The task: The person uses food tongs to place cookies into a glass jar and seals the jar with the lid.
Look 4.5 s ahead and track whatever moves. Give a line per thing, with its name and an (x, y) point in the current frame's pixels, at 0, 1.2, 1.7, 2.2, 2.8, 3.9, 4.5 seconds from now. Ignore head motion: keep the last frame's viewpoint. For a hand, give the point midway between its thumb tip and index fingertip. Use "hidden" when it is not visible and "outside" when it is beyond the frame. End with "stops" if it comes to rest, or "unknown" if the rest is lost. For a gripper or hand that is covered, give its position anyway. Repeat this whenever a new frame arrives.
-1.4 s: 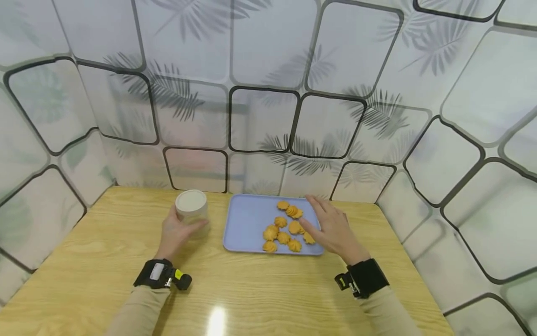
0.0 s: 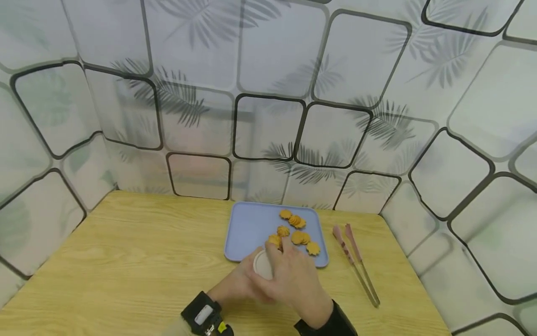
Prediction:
round white jar lid: (268, 264) (271, 274) (272, 272) (271, 266) (269, 262) (306, 273) (309, 292)
right hand: (258, 258) (261, 281) (273, 283) (263, 260) (257, 258) (299, 276) (302, 288)

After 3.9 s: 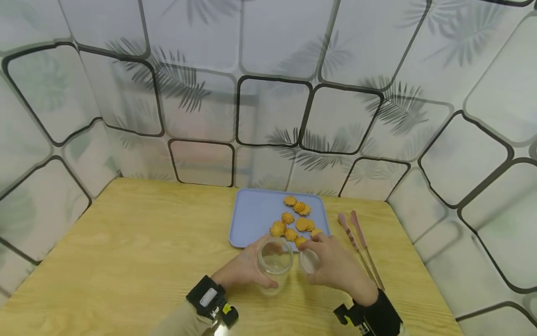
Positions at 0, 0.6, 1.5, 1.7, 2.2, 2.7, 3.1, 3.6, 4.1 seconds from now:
round white jar lid: (311, 260) (314, 278) stops
pink food tongs: (361, 247) (361, 247) (358, 242) (341, 235) (321, 238) (318, 240) (319, 236) (309, 256) (305, 262)
golden cookie: (302, 224) (302, 224) (302, 224) (302, 224) (302, 224) (298, 228) (295, 221) (276, 242) (270, 248)
right hand: (304, 263) (307, 274) (357, 241) (344, 238) (329, 246) (328, 249) (328, 247) (324, 267) (322, 273)

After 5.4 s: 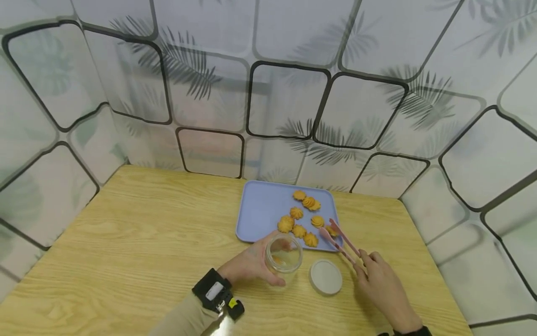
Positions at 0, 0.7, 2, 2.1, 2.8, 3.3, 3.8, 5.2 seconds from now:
pink food tongs: (347, 248) (346, 246) (315, 271) (314, 268) (337, 238) (333, 238) (333, 245) (318, 271)
golden cookie: (332, 231) (325, 222) (280, 249) (280, 258) hidden hidden hidden hidden
golden cookie: (318, 221) (318, 221) (318, 221) (318, 221) (318, 221) (319, 221) (306, 222) hidden
right hand: (357, 259) (355, 256) (327, 283) (328, 281) (344, 247) (340, 251) (342, 263) (327, 288)

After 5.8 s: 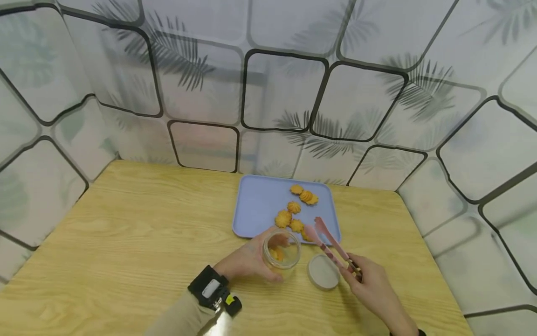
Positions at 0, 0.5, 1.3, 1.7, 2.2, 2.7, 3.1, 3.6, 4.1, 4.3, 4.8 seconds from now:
pink food tongs: (334, 250) (327, 247) (334, 241) (332, 247) (323, 268) (322, 269) (322, 240) (315, 231) (317, 231) (320, 232) (325, 238)
golden cookie: (307, 233) (307, 233) (307, 219) (299, 221) (283, 244) (279, 254) hidden hidden hidden hidden hidden
golden cookie: (296, 225) (296, 225) (296, 225) (296, 225) (296, 225) (296, 225) (296, 225) (297, 218) (295, 214) (295, 215) (290, 211)
right hand: (342, 261) (336, 259) (344, 254) (343, 265) (338, 283) (338, 280) (334, 252) (328, 240) (328, 246) (332, 249) (335, 253)

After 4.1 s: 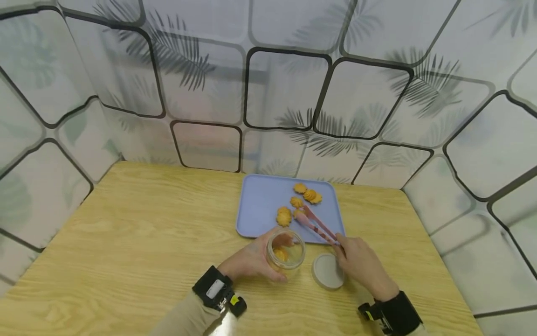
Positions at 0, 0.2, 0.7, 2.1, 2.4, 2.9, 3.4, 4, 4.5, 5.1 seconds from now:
pink food tongs: (321, 231) (325, 231) (330, 237) (344, 238) (337, 209) (324, 205) (330, 211) (331, 242) (326, 257) (318, 226)
golden cookie: (310, 194) (310, 194) (310, 194) (310, 194) (310, 194) (310, 194) (305, 198) (290, 223) (285, 242) (287, 255)
right hand: (333, 246) (337, 248) (341, 252) (354, 249) (344, 220) (334, 215) (337, 221) (342, 258) (340, 272) (328, 236)

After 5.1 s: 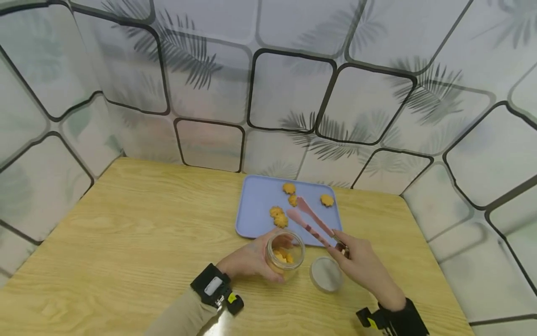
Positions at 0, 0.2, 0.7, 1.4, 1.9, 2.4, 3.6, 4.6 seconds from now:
pink food tongs: (317, 229) (304, 228) (303, 230) (327, 241) (322, 256) (322, 252) (307, 197) (313, 258)
golden cookie: (281, 220) (281, 220) (277, 216) (292, 222) (284, 239) (284, 250) hidden hidden
golden cookie: (289, 189) (289, 189) (289, 189) (289, 189) (289, 189) (289, 189) (290, 188) (286, 246)
right hand: (327, 239) (312, 243) (311, 243) (339, 258) (337, 270) (335, 260) (315, 210) (326, 277)

